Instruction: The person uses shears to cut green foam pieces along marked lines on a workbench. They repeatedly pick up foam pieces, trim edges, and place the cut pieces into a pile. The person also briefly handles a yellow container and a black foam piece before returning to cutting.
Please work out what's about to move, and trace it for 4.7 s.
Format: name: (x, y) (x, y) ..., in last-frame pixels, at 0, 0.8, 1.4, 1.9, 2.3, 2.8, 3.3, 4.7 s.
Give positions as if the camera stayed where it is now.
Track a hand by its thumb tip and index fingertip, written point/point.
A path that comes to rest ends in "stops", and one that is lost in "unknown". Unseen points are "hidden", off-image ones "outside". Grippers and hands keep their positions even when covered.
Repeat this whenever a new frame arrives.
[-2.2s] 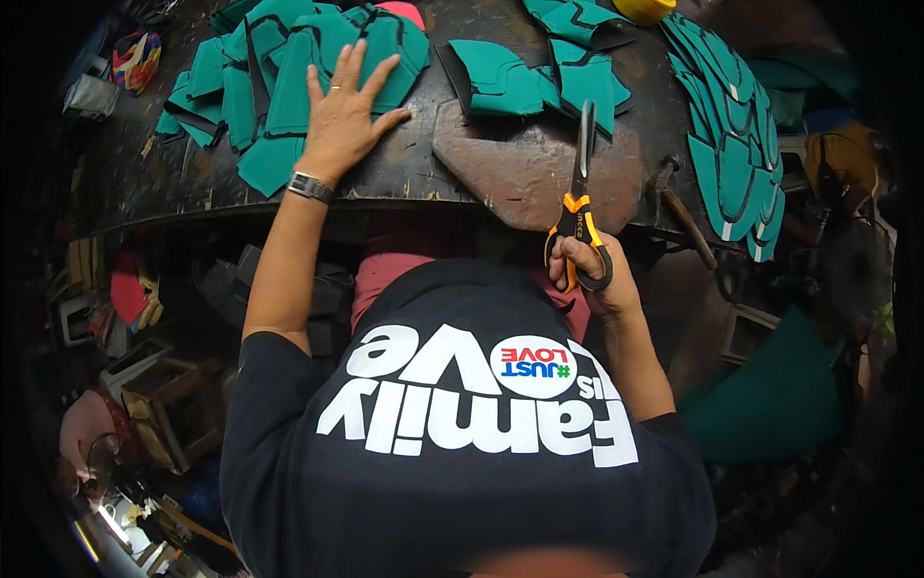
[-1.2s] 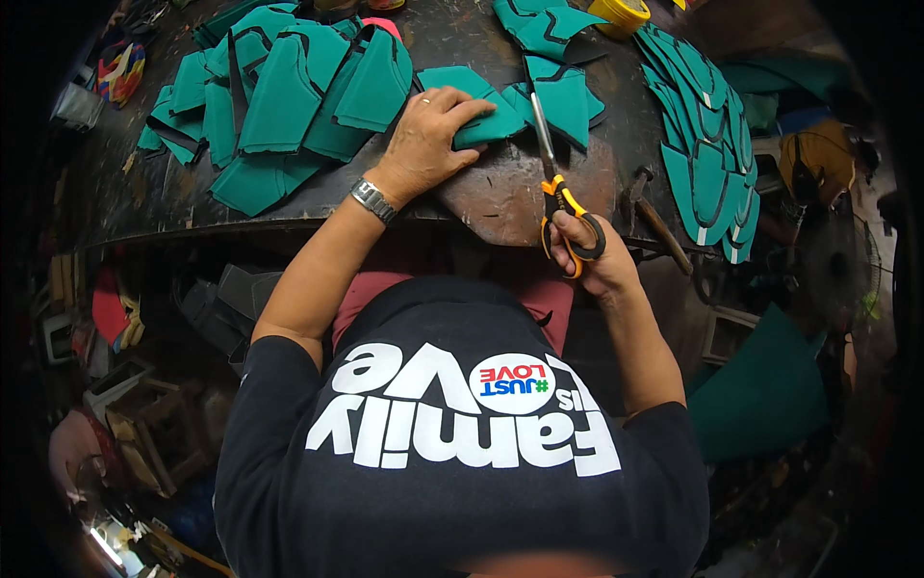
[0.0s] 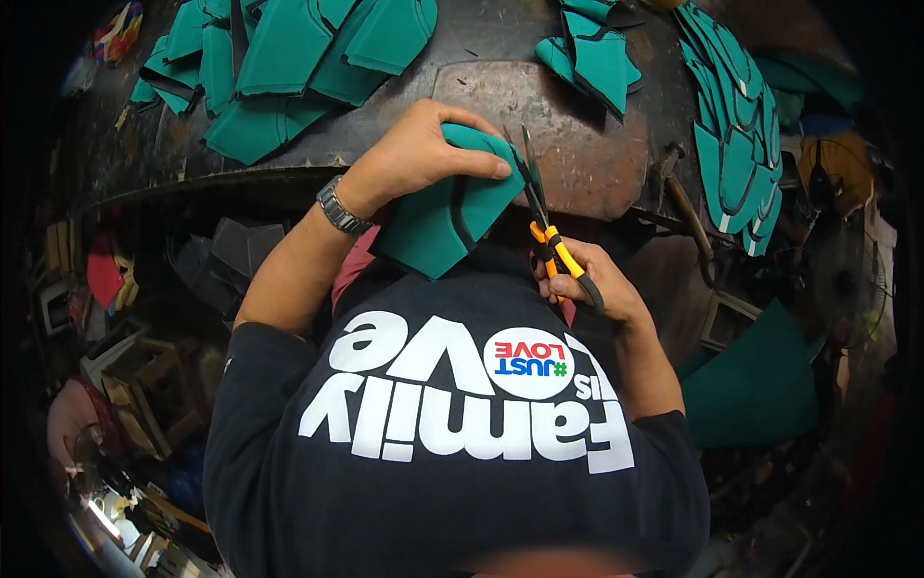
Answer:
orange and black shears: (544, 228) (543, 233) (567, 205) (582, 178) (606, 180) (606, 189) (584, 208) (631, 142)
green foam piece with black trim: (450, 202) (443, 210) (408, 156) (388, 32) (396, 29) stops
green foam piece with black trim: (601, 64) (601, 64) (601, 64) (601, 64) (601, 64) (618, 65) (557, 68) (421, 170)
left hand: (503, 173)/(497, 154) (495, 178)/(482, 161) (458, 109)/(450, 65) (389, 50)/outside (461, 4)/outside (572, 90)/(578, 63) (512, 13)/(514, 21) (431, 145)/(425, 124)
right hand: (541, 285)/(541, 270) (534, 285)/(552, 277) (545, 253)/(551, 250) (570, 226)/(563, 234) (605, 216)/(577, 228) (603, 219)/(575, 233) (595, 249)/(566, 257) (574, 174)/(580, 171)

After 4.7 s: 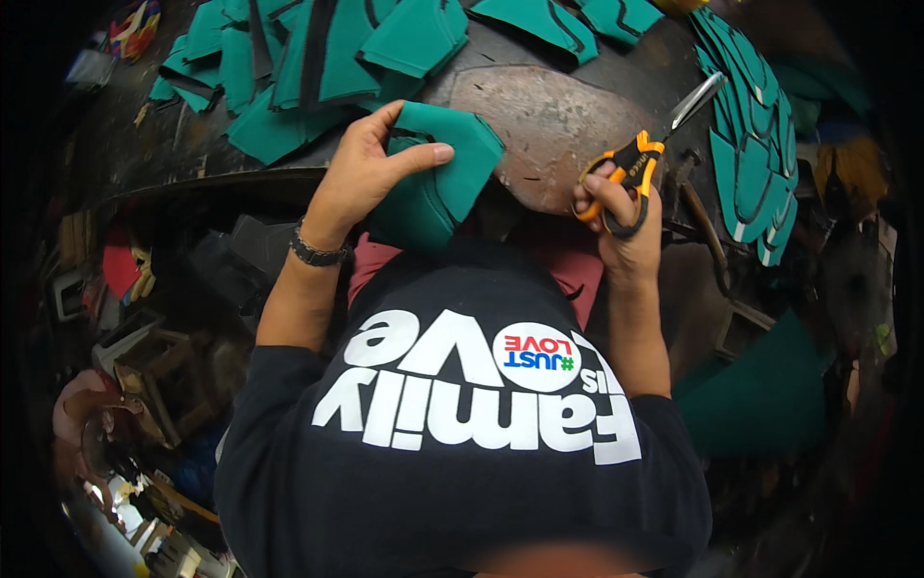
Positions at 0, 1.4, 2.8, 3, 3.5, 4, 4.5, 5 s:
orange and black shears: (645, 149) (512, 202) (525, 224) (525, 225) (582, 155) (628, 135) (649, 124) (630, 133)
green foam piece with black trim: (437, 173) (376, 191) (424, 199) (425, 196) (460, 172) (528, 175) (409, 36) (409, 42)
left hand: (448, 150)/(443, 129) (389, 165)/(383, 147) (444, 171)/(443, 153) (443, 170)/(443, 151) (473, 137)/(473, 120) (494, 163)/(512, 131) (396, 5)/outside (393, 15)/outside
right hand: (589, 181)/(595, 177) (514, 256)/(512, 247) (524, 284)/(542, 271) (523, 283)/(546, 274) (532, 216)/(549, 195) (565, 161)/(567, 146) (592, 145)/(606, 141) (580, 155)/(595, 153)

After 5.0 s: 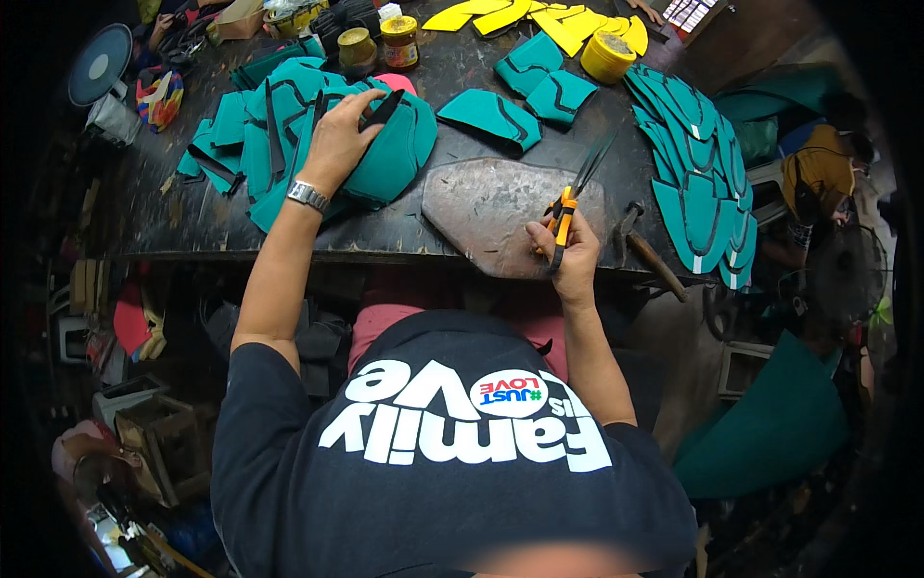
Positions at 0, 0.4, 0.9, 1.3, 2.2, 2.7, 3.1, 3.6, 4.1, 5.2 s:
orange and black shears: (569, 199) (568, 194) (573, 238) (558, 260) (526, 286) (523, 289) (522, 287) (526, 292) (511, 289) (537, 266)
green foam piece with black trim: (492, 117) (492, 117) (490, 106) (506, 178) (454, 248) (446, 254) (446, 253) (448, 254) (433, 264) (302, 138)
left hand: (377, 124)/(380, 93) (501, 145)/(503, 106) (533, 132)/(541, 112) (538, 143)/(531, 106) (486, 220)/(485, 213) (481, 228)/(479, 221) (481, 226)/(479, 222) (472, 226)/(472, 216) (461, 242)/(450, 222) (420, 158)/(415, 145)
right hand: (530, 226)/(543, 222) (530, 221)/(544, 219) (568, 270)/(545, 278) (564, 286)/(538, 302) (524, 326)/(524, 323) (519, 334)/(527, 328) (514, 331)/(526, 325) (521, 336)/(528, 329) (516, 331)/(520, 328) (526, 298)/(528, 309)

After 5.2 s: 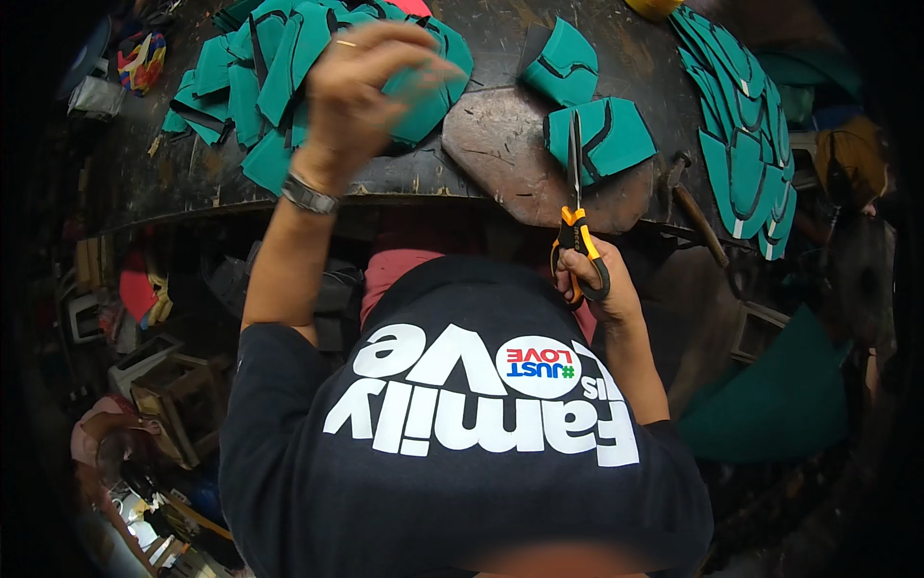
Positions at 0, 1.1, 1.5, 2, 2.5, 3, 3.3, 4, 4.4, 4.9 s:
orange and black shears: (575, 214) (562, 231) (570, 218) (614, 179) (642, 167) (547, 239) (525, 201) (557, 227) (560, 207) (524, 235)
green foam piece with black trim: (602, 139) (501, 199) (500, 227) (530, 237) (541, 223) (415, 164) (419, 185) (381, 168) (231, 200) (417, 205)
left hand: (441, 86)/(433, 70) (501, 128)/(500, 127) (506, 197)/(505, 145) (426, 152)/(440, 165) (443, 252)/(433, 206) (410, 144)/(422, 135) (421, 171)/(421, 152) (362, 132)/(370, 112) (193, 182)/(192, 166) (432, 176)/(434, 165)
right hand: (562, 251)/(562, 261) (568, 268)/(565, 281) (565, 259)/(564, 259) (559, 223)/(571, 194) (574, 205)/(583, 178) (570, 281)/(545, 280) (539, 247)/(537, 257) (562, 286)/(546, 266) (569, 270)/(538, 250) (526, 289)/(521, 273)

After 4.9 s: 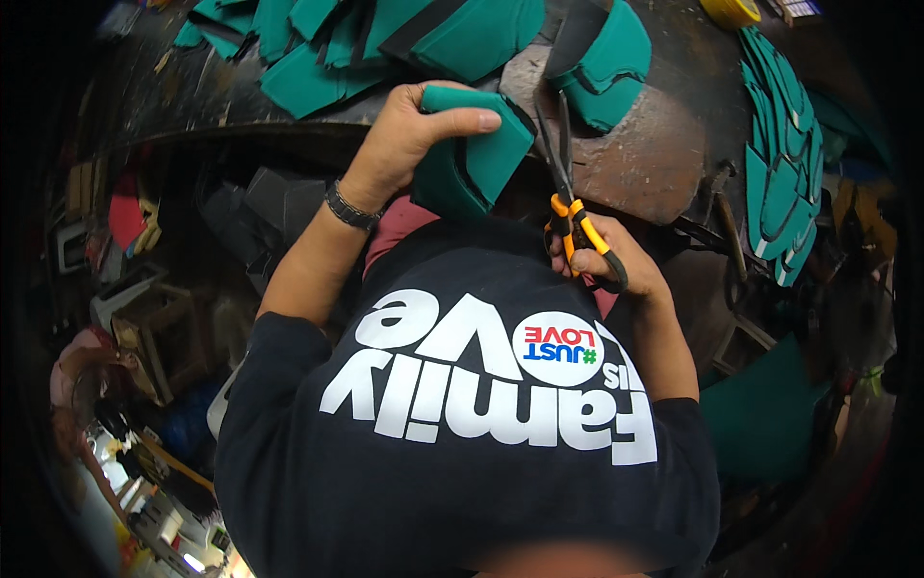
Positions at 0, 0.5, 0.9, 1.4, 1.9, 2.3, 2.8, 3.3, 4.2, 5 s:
orange and black shears: (567, 205) (572, 212) (570, 217) (579, 227) (576, 223) (573, 223) (588, 184) (626, 182) (743, 210) (691, 181)
green foam piece with black trim: (471, 149) (485, 163) (482, 171) (488, 174) (494, 176) (501, 180) outside outside outside outside
green foam piece with black trim: (602, 65) (602, 65) (602, 65) (602, 65) (602, 65) (602, 65) (602, 65) (602, 65) (676, 154) (588, 145)
left hand: (488, 121)/(488, 110) (518, 137)/(521, 129) (512, 143)/(515, 133) unknown
right hand: (563, 263)/(555, 244) (564, 272)/(567, 254) (562, 275)/(569, 261) (577, 287)/(573, 265) (562, 276)/(579, 267) (556, 276)/(583, 272) (559, 233)/(571, 231) (611, 218)/(596, 233) (682, 212)/(708, 199) (631, 204)/(647, 189)

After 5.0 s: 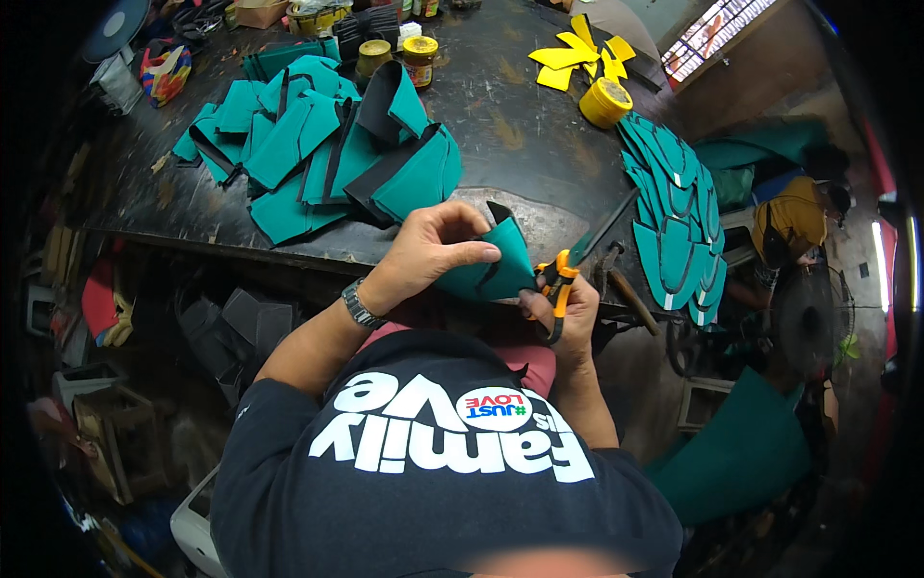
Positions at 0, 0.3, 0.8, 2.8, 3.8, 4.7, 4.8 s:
orange and black shears: (567, 264) (571, 275) (520, 278) (507, 322) (497, 317) (527, 296) (530, 294)
green foam piece with black trim: (491, 260) (485, 284) (446, 305) (430, 268) (427, 286) (425, 295) (424, 296)
left hand: (488, 250)/(489, 238) (483, 277)/(492, 209) (481, 307)/(479, 291) (451, 236)/(457, 223) (449, 267)/(452, 252) (449, 258)/(453, 250) (451, 259)/(453, 251)
right hand: (525, 295)/(535, 281) (524, 309)/(527, 296) (487, 312)/(494, 301) (540, 357)/(506, 363) (500, 360)/(505, 353) (522, 329)/(555, 307) (537, 325)/(558, 307)

